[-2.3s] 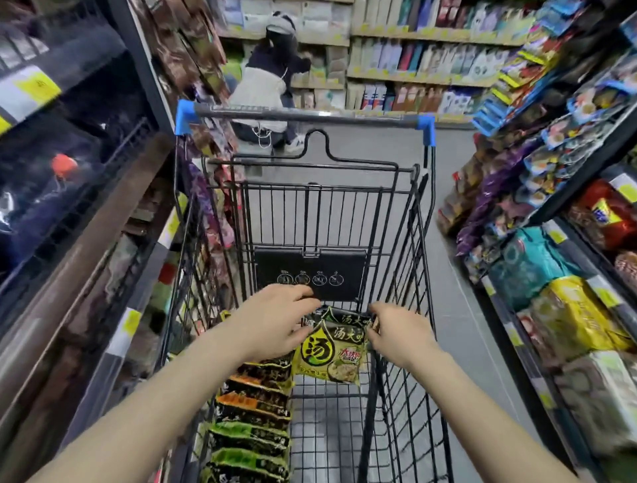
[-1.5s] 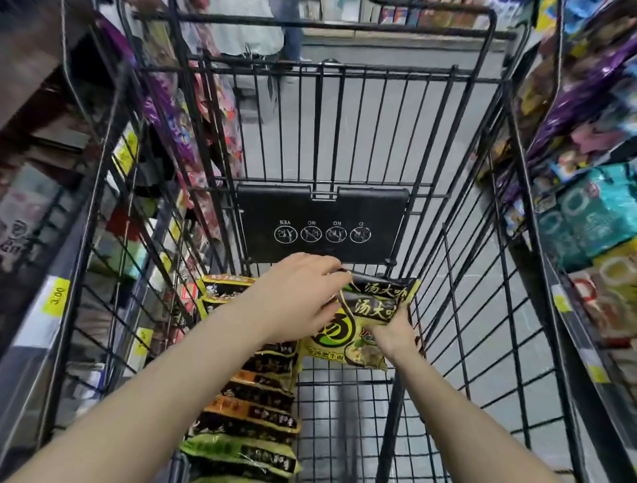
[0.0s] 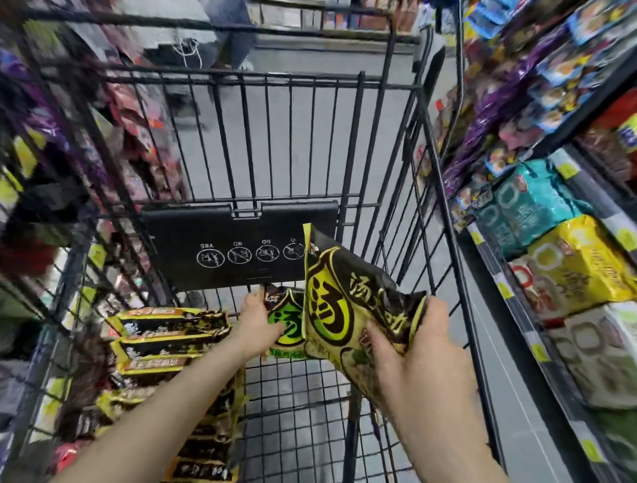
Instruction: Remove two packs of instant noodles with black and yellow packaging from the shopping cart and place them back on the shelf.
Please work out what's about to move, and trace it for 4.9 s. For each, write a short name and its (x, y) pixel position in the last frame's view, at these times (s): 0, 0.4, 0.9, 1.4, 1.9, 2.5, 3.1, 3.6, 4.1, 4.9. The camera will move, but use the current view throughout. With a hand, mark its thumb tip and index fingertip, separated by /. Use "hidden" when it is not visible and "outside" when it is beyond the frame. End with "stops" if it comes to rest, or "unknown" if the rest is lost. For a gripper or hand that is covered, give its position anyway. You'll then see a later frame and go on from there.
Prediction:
black and yellow noodle pack with yellow drop logo: (358, 319) (362, 309) (355, 307) (364, 300) hidden hidden hidden hidden hidden hidden
black and yellow noodle pack with green drop logo: (287, 323) (290, 322) (300, 325) (257, 286) hidden hidden hidden hidden hidden hidden
left hand: (284, 323)/(266, 292) (285, 323)/(276, 308) (299, 317)/(298, 304) (250, 278)/(226, 271) unknown
right hand: (366, 314)/(405, 312) (365, 310)/(401, 307) (364, 304)/(397, 303) (385, 284)/(420, 261) unknown

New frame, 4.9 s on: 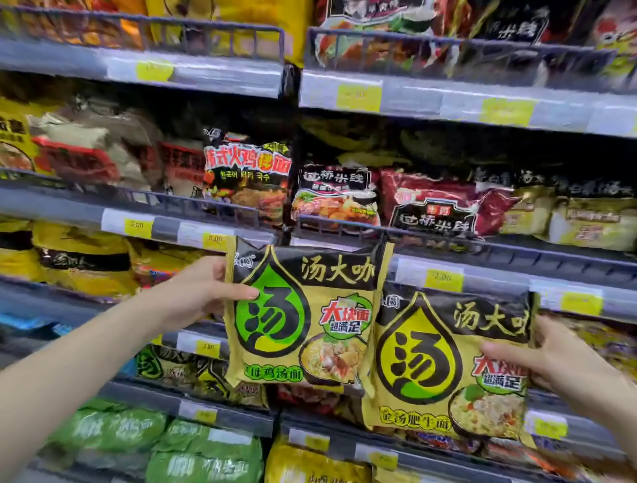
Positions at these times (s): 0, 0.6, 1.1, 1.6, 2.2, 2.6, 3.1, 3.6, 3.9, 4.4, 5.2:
black and yellow noodle pack with yellow drop logo: (453, 362) hidden hidden (352, 296) (357, 312) hidden hidden hidden hidden hidden hidden
black and yellow noodle pack with green drop logo: (304, 315) hidden hidden (269, 379) (286, 371) (303, 362) (337, 318) (344, 307) (335, 312) (334, 314) (330, 318)

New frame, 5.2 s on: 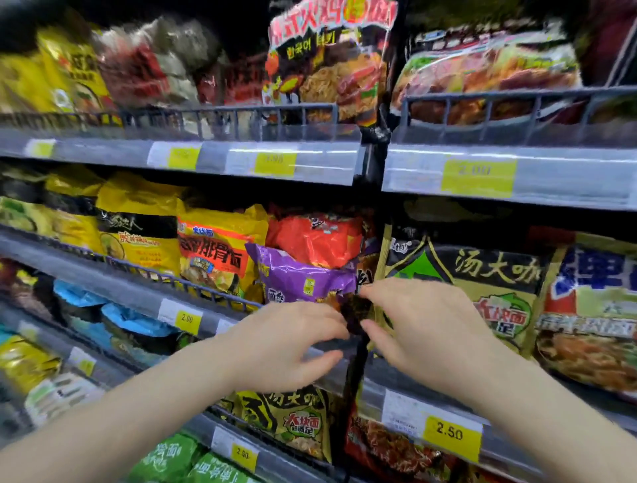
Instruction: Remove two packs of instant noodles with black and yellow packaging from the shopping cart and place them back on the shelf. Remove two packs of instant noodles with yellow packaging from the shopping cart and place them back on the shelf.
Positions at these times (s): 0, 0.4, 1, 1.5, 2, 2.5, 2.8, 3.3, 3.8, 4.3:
left hand: (342, 355)/(346, 342) (237, 170)/(237, 204) unknown
right hand: (354, 313)/(352, 289) (312, 199)/(318, 207) outside unknown

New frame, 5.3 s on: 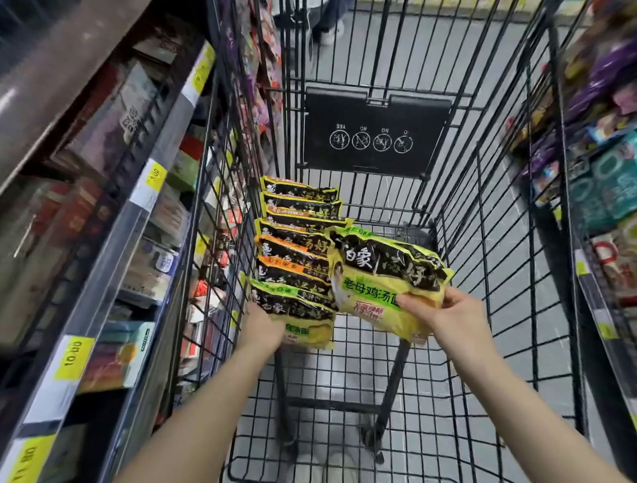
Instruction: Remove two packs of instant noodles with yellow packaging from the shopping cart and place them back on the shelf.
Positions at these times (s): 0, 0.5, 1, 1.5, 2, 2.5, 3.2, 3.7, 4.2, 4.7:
yellow chicken soup noodle pack: (386, 282) (401, 276) (424, 271) outside hidden hidden hidden hidden hidden hidden
yellow chicken soup noodle pack: (293, 313) (310, 320) (324, 321) (315, 186) hidden hidden hidden hidden hidden hidden
left hand: (278, 320)/(253, 306) (300, 326)/(271, 305) (319, 321)/(307, 308) (283, 148)/(240, 186) unknown
right hand: (395, 299)/(403, 292) (409, 290)/(417, 284) (432, 284)/(443, 278) outside unknown

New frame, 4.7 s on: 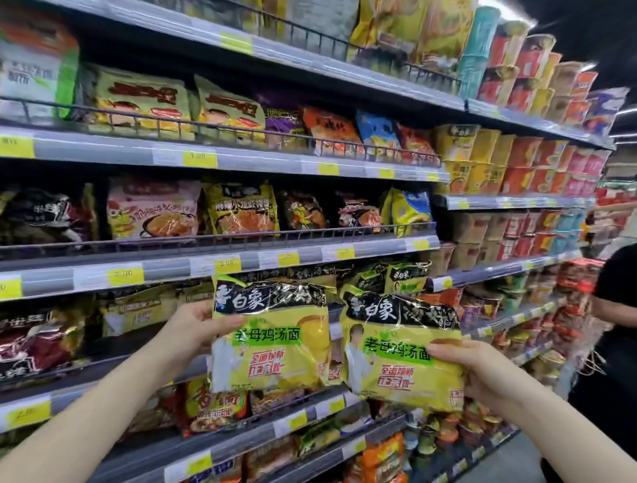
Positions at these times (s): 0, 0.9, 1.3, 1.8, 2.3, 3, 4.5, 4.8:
yellow chicken soup noodle pack: (402, 349) (366, 302) (339, 286) (324, 289) (325, 289) (337, 274) stops
yellow chicken soup noodle pack: (271, 334) (293, 313) (286, 315) (277, 310) (287, 306) (303, 299) (324, 292) (324, 293)
left hand: (244, 320)/(241, 322) (279, 305)/(259, 313) (272, 311)/(254, 309) (267, 309)/(238, 309) (275, 304)/(259, 302) (297, 293)/(277, 297) (304, 340)/(284, 306) (303, 339)/(284, 307)
right hand: (430, 366)/(411, 352) (373, 306)/(369, 305) (335, 280)/(343, 280) (323, 287)/(335, 283) (340, 285)/(332, 280) (314, 291)/(312, 295) (335, 287)/(343, 291) (351, 289)/(351, 292)

